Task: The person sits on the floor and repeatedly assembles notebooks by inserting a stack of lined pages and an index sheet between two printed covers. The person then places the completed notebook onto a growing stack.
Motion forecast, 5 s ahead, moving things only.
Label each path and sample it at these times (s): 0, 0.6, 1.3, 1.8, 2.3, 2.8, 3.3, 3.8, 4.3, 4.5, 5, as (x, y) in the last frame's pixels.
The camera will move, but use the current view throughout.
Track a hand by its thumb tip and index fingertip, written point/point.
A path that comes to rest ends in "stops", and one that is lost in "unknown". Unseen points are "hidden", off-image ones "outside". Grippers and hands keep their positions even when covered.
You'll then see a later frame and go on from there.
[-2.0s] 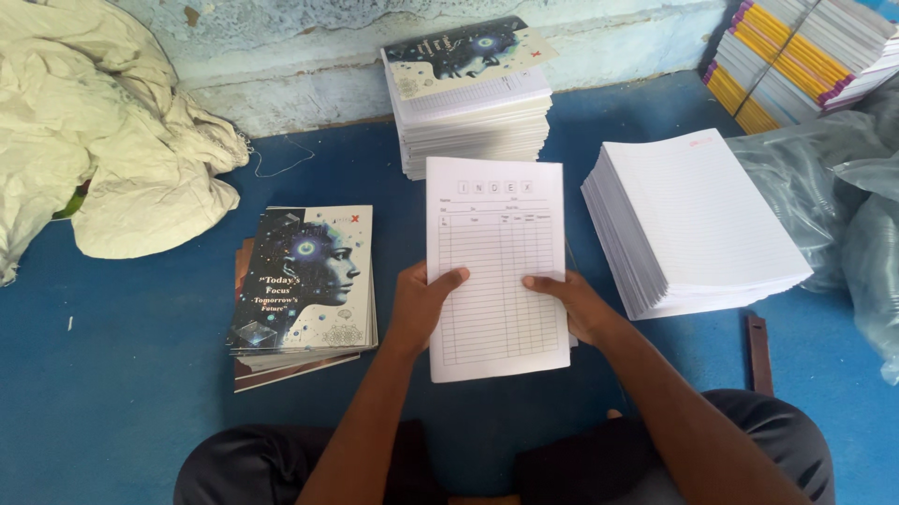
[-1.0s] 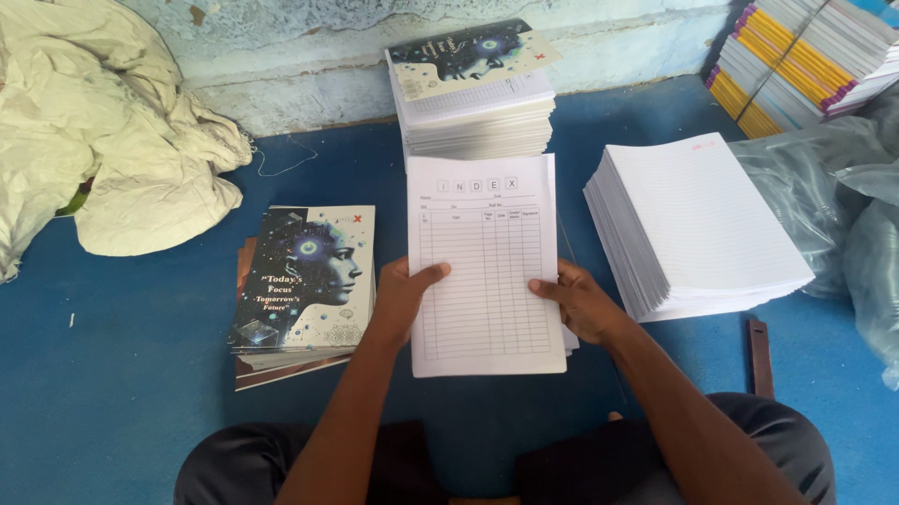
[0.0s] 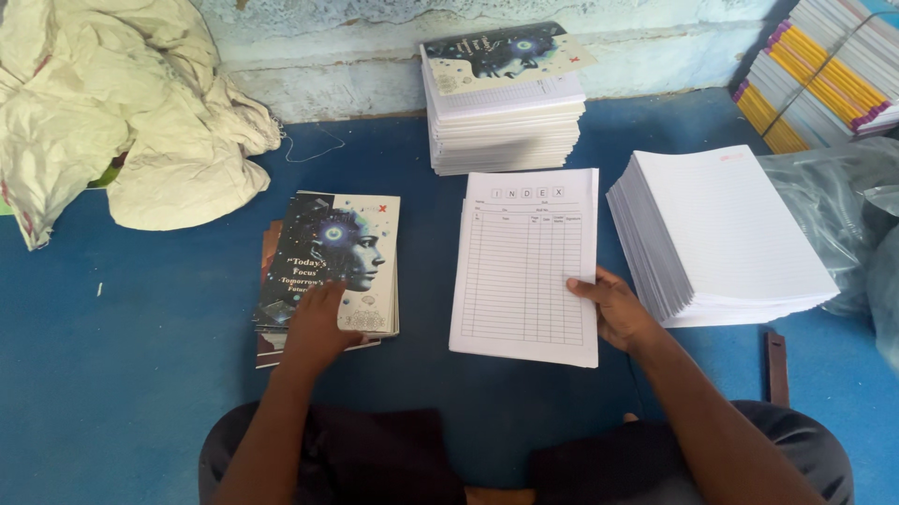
page bundle with index sheet: (527, 267) (533, 266) (534, 267) (481, 258) (413, 249) (421, 246) (434, 229) (458, 244) hidden hidden hidden
printed notebook cover: (337, 262) (355, 264) (356, 261) (331, 246) (305, 237) (340, 250) (348, 244) (369, 254) stops
left hand: (363, 340)/(343, 280) (369, 342)/(365, 312) (353, 290)/(346, 292) (344, 281)/(343, 275) (334, 272)/(340, 275) (308, 279)/(290, 282) (300, 276)/(307, 261) (315, 273)/(323, 257) (320, 274)/(329, 261) (319, 273)/(333, 260) (327, 274)/(338, 260)
right hand: (567, 280)/(560, 268) (569, 280)/(565, 267) (571, 279)/(565, 268) (518, 270)/(518, 259) (444, 258)/(444, 248) (434, 258)/(434, 246) (431, 256)/(426, 241) (446, 273)/(438, 252) (441, 275)/(433, 252) (441, 274)/(432, 254) (447, 268)/(434, 254)

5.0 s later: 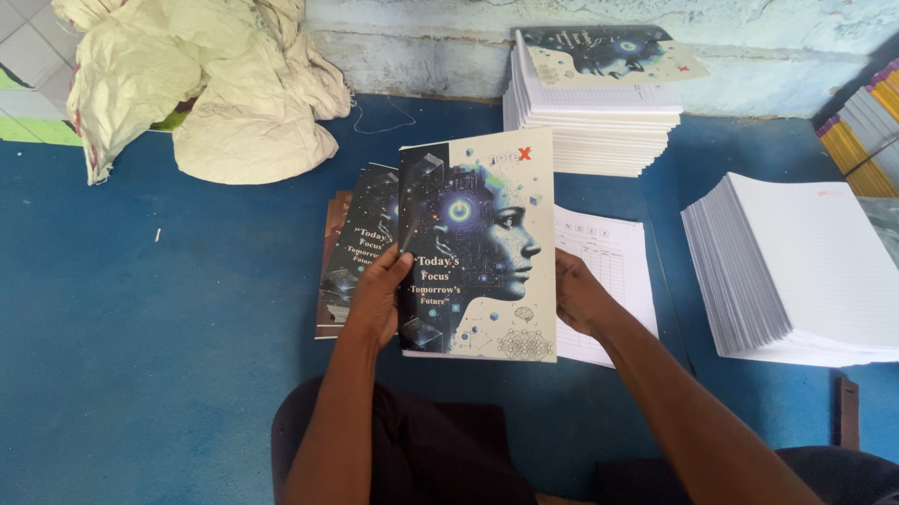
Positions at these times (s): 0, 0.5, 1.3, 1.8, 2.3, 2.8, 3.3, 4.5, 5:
printed notebook cover: (476, 245) (477, 246) (482, 256) (498, 251) (598, 66) (642, 12) (621, 40) (618, 56) (618, 56)
left hand: (410, 258)/(419, 244) (419, 262)/(430, 261) (424, 265)/(434, 263) (416, 253)/(438, 266) (425, 262)/(442, 268) (441, 270)/(456, 281) (442, 273)/(457, 284) (454, 281)/(456, 274) (457, 288)/(456, 282)
right hand: (531, 270)/(516, 253) (526, 270)/(516, 249) (529, 265)/(539, 243) (552, 261)/(539, 248) (642, 105)/(632, 95) (652, 50)/(645, 48) (621, 71)/(620, 73) (677, 77)/(636, 126) (687, 141)/(647, 183)

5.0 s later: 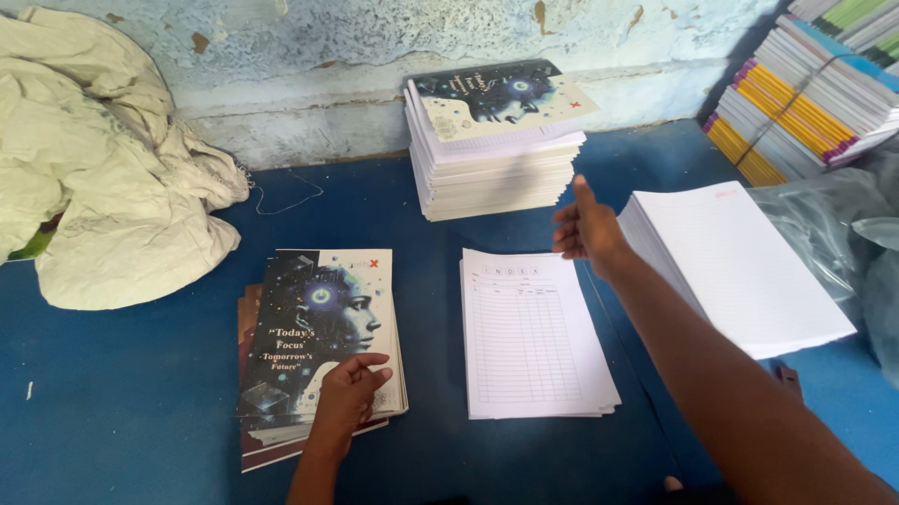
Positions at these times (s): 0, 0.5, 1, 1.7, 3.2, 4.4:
folded index sheet: (534, 332) (534, 332) (534, 332) (534, 332) (546, 356) (605, 399)
left hand: (388, 371)/(388, 362) (404, 378)/(405, 371) (480, 426)/(476, 417) (548, 426)/(546, 405) (473, 357)/(471, 360) (454, 403)/(458, 450)
right hand: (582, 179)/(557, 222) (587, 299)/(571, 329) (574, 336)/(568, 351) (613, 319)/(592, 326) (588, 375)/(596, 350) (614, 338)/(626, 333)

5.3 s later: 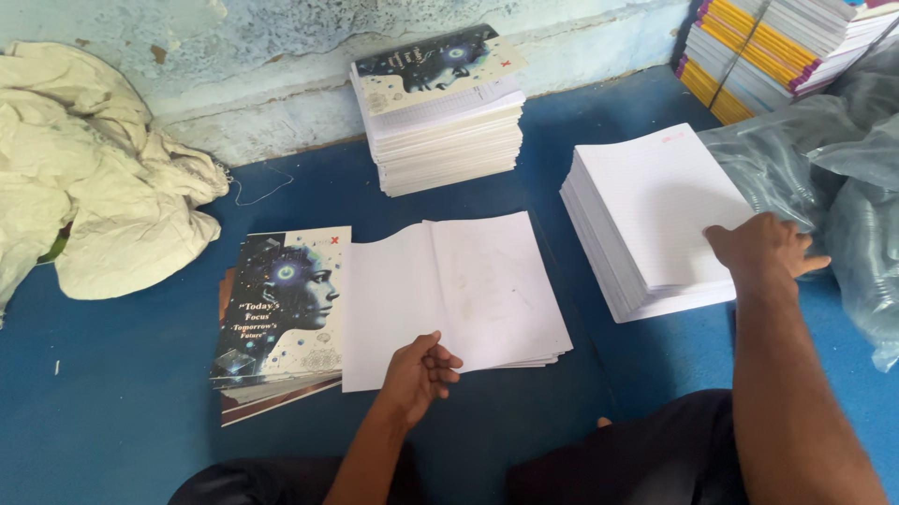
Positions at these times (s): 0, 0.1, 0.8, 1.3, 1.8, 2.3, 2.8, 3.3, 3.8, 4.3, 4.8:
folded index sheet: (447, 300) (447, 300) (447, 300) (447, 300) (447, 300) (447, 300) (447, 300) (447, 300) (447, 300) (420, 299) (417, 300)
bundle of lined pages: (669, 206) (669, 206) (671, 201) (598, 187) (523, 207) (481, 196) (485, 218) (495, 237) (512, 251) (507, 263) (503, 272)
left hand: (433, 332)/(441, 355) (444, 331)/(453, 353) (473, 321)/(486, 319) (518, 266)/(515, 247) (550, 204)/(530, 217) (492, 206)/(485, 210) (458, 201)/(473, 191) (433, 232)/(444, 228) (412, 297)/(426, 302) (372, 369)/(371, 371) (365, 363)/(370, 367)
right hand: (708, 234)/(767, 225) (705, 237)/(765, 228) (724, 217)/(738, 204) (636, 200)/(644, 185) (560, 240)/(562, 215) (506, 266)/(506, 241) (546, 222)/(546, 241) (534, 241)/(534, 231) (541, 256)/(551, 229) (537, 265)/(546, 236) (532, 271)/(539, 242)

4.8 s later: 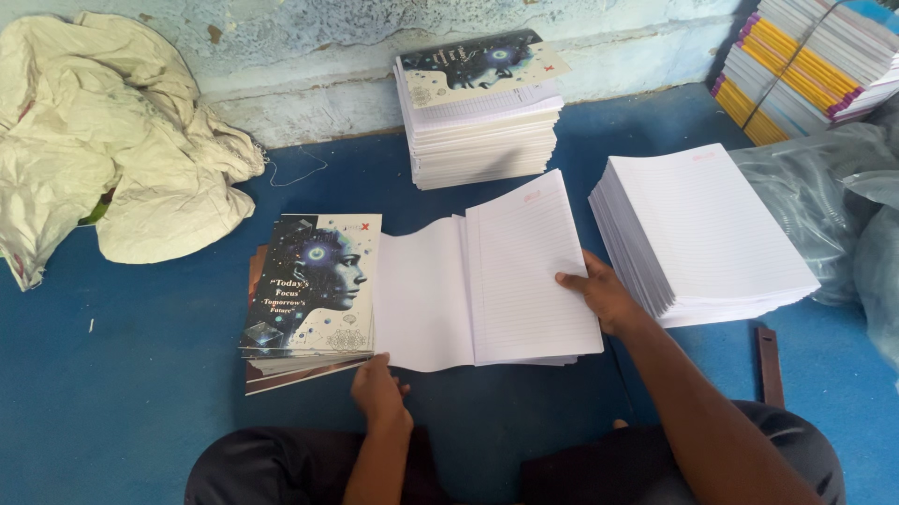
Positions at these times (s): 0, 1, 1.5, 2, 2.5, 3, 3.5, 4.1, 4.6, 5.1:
folded index sheet: (449, 295) (521, 274) (510, 268) (505, 262) (505, 263) (503, 262) (494, 269) (495, 264) (515, 259) (510, 254)
left hand: (384, 355)/(389, 359) (451, 293)/(442, 290) (439, 282)/(454, 283) (436, 276)/(452, 271) (435, 275)/(451, 272) (439, 275)/(455, 277) (454, 279)/(460, 275) (466, 268)/(470, 258) (488, 268)/(490, 248) (475, 265)/(480, 252)
right hand: (559, 277)/(567, 249) (556, 274)/(558, 252) (547, 273)/(545, 248) (548, 270)/(544, 244) (548, 270)/(543, 244) (547, 273)/(544, 240) (540, 274)/(535, 242) (557, 248)/(533, 251) (531, 274)/(521, 262) (537, 282)/(522, 263)

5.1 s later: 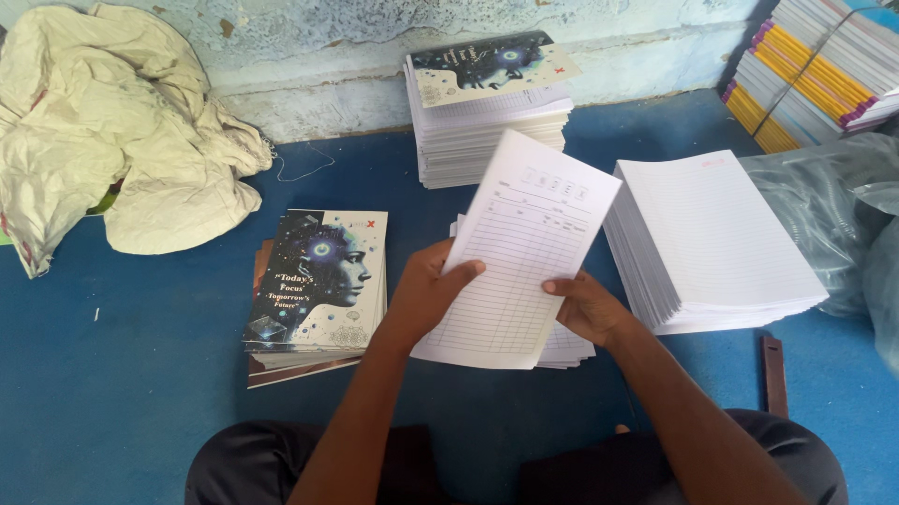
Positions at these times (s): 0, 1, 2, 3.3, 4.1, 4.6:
folded index sheet: (515, 255) (500, 281) (505, 270) (505, 285) stops
printed notebook cover: (319, 276) (312, 277) (315, 273) (298, 265) stops
left hand: (479, 266)/(484, 253) (356, 297)/(352, 287) (366, 350)/(352, 297) (328, 295)/(328, 292) (328, 299)/(331, 288) (336, 305)/(336, 293)
right hand: (541, 285)/(526, 265) (536, 287)/(535, 272) (539, 278)/(540, 268) (535, 289)/(539, 277) stops

